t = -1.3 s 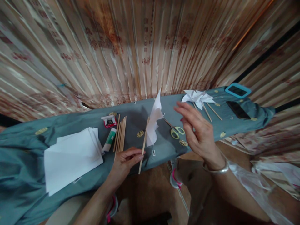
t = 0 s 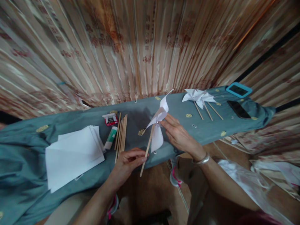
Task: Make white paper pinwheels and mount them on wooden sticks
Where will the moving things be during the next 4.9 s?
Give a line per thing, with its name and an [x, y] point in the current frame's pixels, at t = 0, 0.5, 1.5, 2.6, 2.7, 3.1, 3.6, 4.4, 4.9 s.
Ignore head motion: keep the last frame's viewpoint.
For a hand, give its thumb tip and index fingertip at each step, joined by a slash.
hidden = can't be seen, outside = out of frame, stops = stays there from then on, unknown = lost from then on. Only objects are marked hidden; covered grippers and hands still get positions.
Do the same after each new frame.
white paper pinwheel on a wooden stick: [157, 121] [156, 123] [152, 119] [149, 118] [151, 119] [153, 121] [146, 117] [134, 112] [136, 111]
left hand: [149, 159]/[150, 158] [150, 159]/[151, 159] [147, 155]/[148, 154] [145, 154]/[146, 151] [146, 155]/[148, 152] [148, 156]/[149, 155] [143, 151]/[145, 150] [144, 145]/[143, 140] [144, 145]/[143, 140]
right hand: [168, 130]/[155, 122] [168, 123]/[163, 116] [175, 129]/[166, 130] [175, 133]/[163, 131] [181, 122]/[171, 112] [172, 127]/[161, 116] [157, 155]/[143, 157] [142, 154]/[143, 157] [143, 151]/[143, 155]

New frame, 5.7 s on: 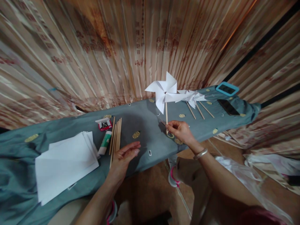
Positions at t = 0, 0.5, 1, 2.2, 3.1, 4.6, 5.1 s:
white paper pinwheel on a wooden stick: [165, 94] [182, 96] [183, 98] [181, 98] [181, 98] [179, 100] [179, 100]
left hand: [140, 150]/[138, 143] [141, 151]/[139, 144] [141, 150]/[139, 144] [142, 150]/[140, 145] [141, 150]/[139, 144] [101, 145]/[105, 142] [93, 169]/[87, 155]
right hand: [166, 126]/[167, 130] [180, 118]/[180, 123] [184, 118]/[184, 122] [191, 116]/[192, 120] [192, 114]/[193, 117] [122, 140]/[123, 142] [122, 141]/[123, 143]

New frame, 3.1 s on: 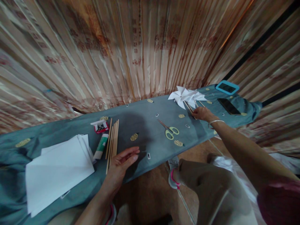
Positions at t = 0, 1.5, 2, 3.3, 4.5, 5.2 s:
white square paper sheet: [60, 174] [60, 174] [60, 174] [61, 171] [62, 170] [64, 169]
left hand: [139, 155]/[137, 148] [97, 149]/[101, 146] [89, 174]/[82, 160] [67, 173]/[74, 169] [82, 175]/[85, 171] [61, 179]/[70, 173]
right hand: [192, 114]/[193, 117] [120, 143]/[121, 145] [120, 144]/[120, 146] [122, 143]/[121, 146] [87, 180]/[83, 168] [89, 174]/[85, 169]

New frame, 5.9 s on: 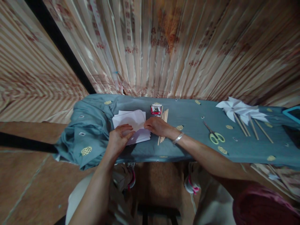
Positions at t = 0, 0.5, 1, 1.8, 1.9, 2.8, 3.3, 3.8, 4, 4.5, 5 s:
left hand: [134, 132]/[134, 129] [128, 130]/[129, 127] [130, 133]/[133, 130] [130, 133]/[132, 130] [129, 133]/[132, 130] [132, 129]/[134, 129] [133, 134]/[134, 132] [138, 136]/[137, 133] [137, 135]/[137, 132] [140, 136]/[138, 131] [133, 131]/[132, 127]
right hand: [146, 127]/[147, 131] [148, 127]/[147, 127] [134, 132]/[133, 132] [135, 131]/[135, 131] [135, 131]/[135, 131] [139, 127]/[139, 129] [136, 134]/[136, 134] [132, 132]/[138, 135] [132, 131]/[138, 135] [134, 129]/[139, 134] [142, 136]/[143, 140]

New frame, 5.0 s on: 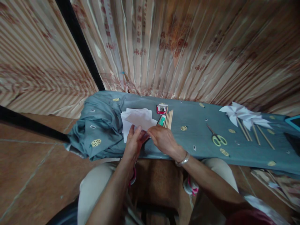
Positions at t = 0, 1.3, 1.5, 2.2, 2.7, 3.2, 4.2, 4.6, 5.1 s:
white square paper sheet: [142, 122] [160, 108] [181, 107] [191, 131] [194, 136] [192, 136] [187, 136] stops
white square paper sheet: [134, 125] [138, 119] stops
green and white glue tube: [161, 122] [161, 122] [161, 122] [161, 122] [161, 122] [161, 122] [160, 121] [156, 116] [157, 117]
left hand: [142, 126]/[140, 123] [136, 128]/[120, 118] [139, 128]/[123, 114] [186, 146]/[193, 142] [194, 146]/[195, 145] [183, 138]/[184, 132] [160, 126]/[157, 121] [154, 119]/[153, 116] [172, 126]/[174, 119]
right hand: [148, 132]/[149, 136] [167, 118]/[168, 123] [194, 116]/[193, 119] [192, 150]/[187, 147] [205, 146]/[200, 142] [200, 139]/[200, 132] [196, 133]/[193, 129] stops

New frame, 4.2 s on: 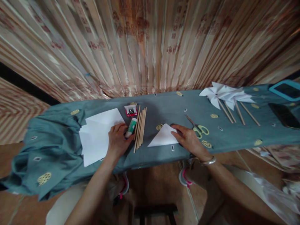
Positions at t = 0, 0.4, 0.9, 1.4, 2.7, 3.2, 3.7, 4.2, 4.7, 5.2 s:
green and white glue tube: [131, 128] [123, 123] [124, 125] stops
left hand: [132, 133]/[128, 127] [121, 128]/[120, 124] [139, 133]/[140, 125] [170, 156]/[173, 144] [172, 158]/[172, 144] [171, 158]/[172, 144] [170, 157]/[172, 143] [170, 160]/[173, 144] [159, 159]/[164, 146] [147, 163]/[149, 148]
right hand: [173, 132]/[170, 127] [172, 131]/[170, 127] [173, 132]/[170, 126] [175, 132]/[170, 127] [174, 133]/[170, 128] [172, 137]/[171, 129] [177, 140]/[177, 129] [197, 139]/[192, 127] [184, 147]/[176, 142] [185, 147]/[176, 143]

